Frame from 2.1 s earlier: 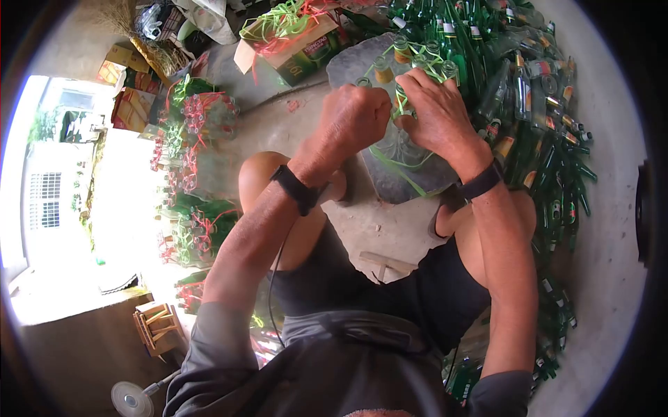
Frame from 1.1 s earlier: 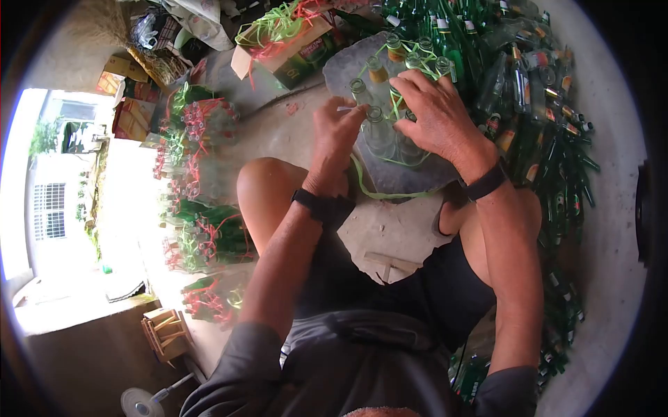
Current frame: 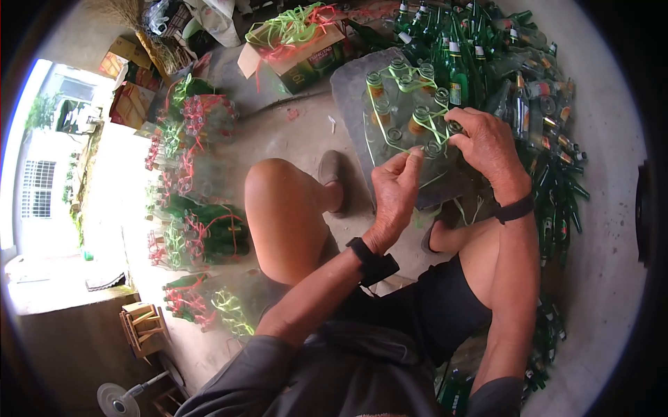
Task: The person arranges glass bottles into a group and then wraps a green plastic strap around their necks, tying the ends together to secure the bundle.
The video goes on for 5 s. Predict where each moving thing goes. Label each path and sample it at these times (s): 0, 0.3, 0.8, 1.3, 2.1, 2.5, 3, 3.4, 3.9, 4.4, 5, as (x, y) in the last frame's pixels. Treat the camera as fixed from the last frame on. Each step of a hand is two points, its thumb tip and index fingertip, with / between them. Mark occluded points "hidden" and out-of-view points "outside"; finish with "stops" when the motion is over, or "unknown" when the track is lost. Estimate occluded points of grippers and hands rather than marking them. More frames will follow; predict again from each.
green plastic strap: (414, 131) (423, 141) (421, 148) (415, 150) (409, 150) (413, 151) (419, 152) (424, 149) (427, 147) (428, 142) (427, 140)
left hand: (417, 150)/(422, 159) (431, 158)/(432, 152) (426, 161)/(428, 160) (423, 161)/(424, 169) (420, 160)/(425, 175) (419, 162)/(424, 177) (423, 159)/(429, 175) (427, 160)/(433, 171) (432, 157)/(438, 169) (428, 156)/(436, 164) (425, 156)/(435, 163)
right hand: (457, 136)/(453, 118) (468, 133)/(457, 114) (465, 123)/(445, 115) (441, 150)/(427, 149) (431, 155)/(432, 153) (437, 142)/(433, 139) (454, 129)/(443, 129) (441, 131)/(441, 127) (446, 125)/(451, 115) (441, 103)/(432, 98) (426, 96)/(420, 94)

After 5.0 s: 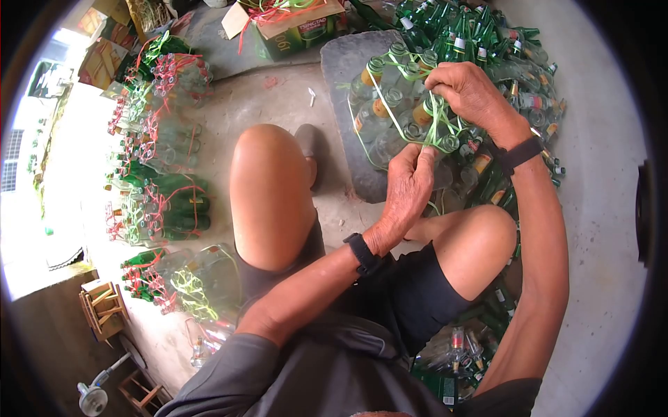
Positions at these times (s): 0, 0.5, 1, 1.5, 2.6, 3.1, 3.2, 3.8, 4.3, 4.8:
bundle of clear glass bottles: (401, 107) (401, 107) (401, 107) (404, 108) (412, 112) (414, 115) (413, 115) (411, 116) stops
green plastic strap: (432, 130) (431, 129) (428, 129) (423, 131) (432, 129) (422, 119) (421, 120) (420, 121) (415, 114) (412, 124)
left hand: (429, 147)/(436, 155) (430, 147)/(436, 158) (422, 150)/(428, 161) (412, 151)/(417, 156) (413, 138)/(406, 142) (411, 113)/(406, 110) (412, 114)/(408, 110) (395, 119)/(395, 116) (398, 125)/(397, 120) (392, 128)/(390, 129)
right hand: (439, 86)/(433, 83) (430, 87)/(426, 89) (432, 92)/(424, 94) (429, 141)/(432, 93) (429, 135)/(430, 98) (432, 132)/(433, 100) (432, 132)/(432, 101) (435, 132)/(432, 100) (435, 140)/(430, 99) (431, 139)/(428, 99)

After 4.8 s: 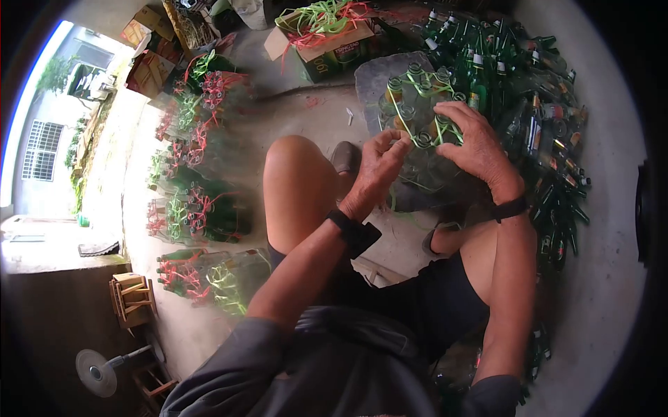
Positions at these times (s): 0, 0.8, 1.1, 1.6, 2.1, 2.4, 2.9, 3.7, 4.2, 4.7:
green plastic strap: (428, 133) (414, 134) (413, 134) (414, 132) (433, 128) (436, 124) (434, 124) (412, 127) (413, 124) (417, 120)
left hand: (410, 137)/(410, 139) (411, 135)/(410, 137) (411, 132)/(408, 142) (413, 130)/(410, 141) (414, 129)/(415, 134) (413, 129)/(416, 135) (412, 129)/(416, 134) (406, 132)/(406, 132) (396, 126)/(397, 122) (402, 118)/(402, 115)
right hand: (445, 146)/(439, 110) (438, 132)/(417, 129) (442, 133)/(414, 133) (433, 123)/(428, 123) (459, 122)/(466, 121) (457, 107)/(462, 108) (452, 103)/(453, 101) (418, 136)/(430, 128) (419, 136)/(427, 125) (421, 139)/(425, 134)

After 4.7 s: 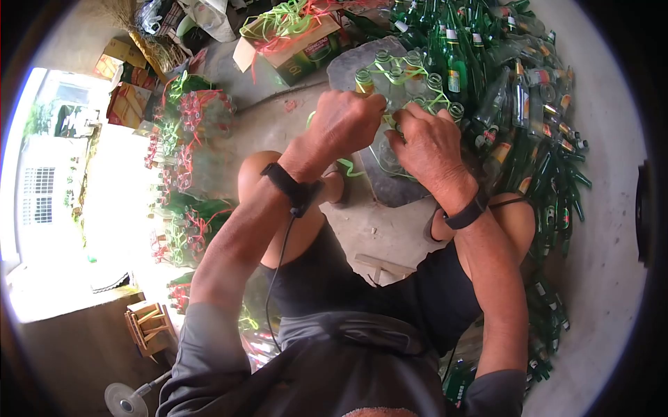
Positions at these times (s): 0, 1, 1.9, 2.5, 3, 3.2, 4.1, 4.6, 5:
bundle of clear glass bottles: (404, 109) (409, 107) (406, 109) (405, 114) (408, 114) (409, 114) (393, 122) (392, 119) (387, 118)
green plastic strap: (391, 113) (396, 108) (395, 111) (400, 115) (400, 115) (409, 123) (396, 134) (386, 129) (377, 131)
left hand: (375, 113)/(374, 109) (394, 99)/(392, 94) (377, 96)/(372, 96) (368, 95)/(370, 106) (368, 98)/(374, 113) (379, 114)/(387, 126) (390, 142)/(393, 142) (389, 134)/(390, 156) (386, 138)/(390, 154)
right hand: (398, 132)/(401, 127) (393, 135)/(402, 128) (396, 138)/(401, 129) (429, 145)/(441, 126) (434, 144)/(444, 127) (456, 131)/(459, 112) (431, 117)/(418, 104) (404, 133)/(393, 134) (393, 135)/(394, 131)

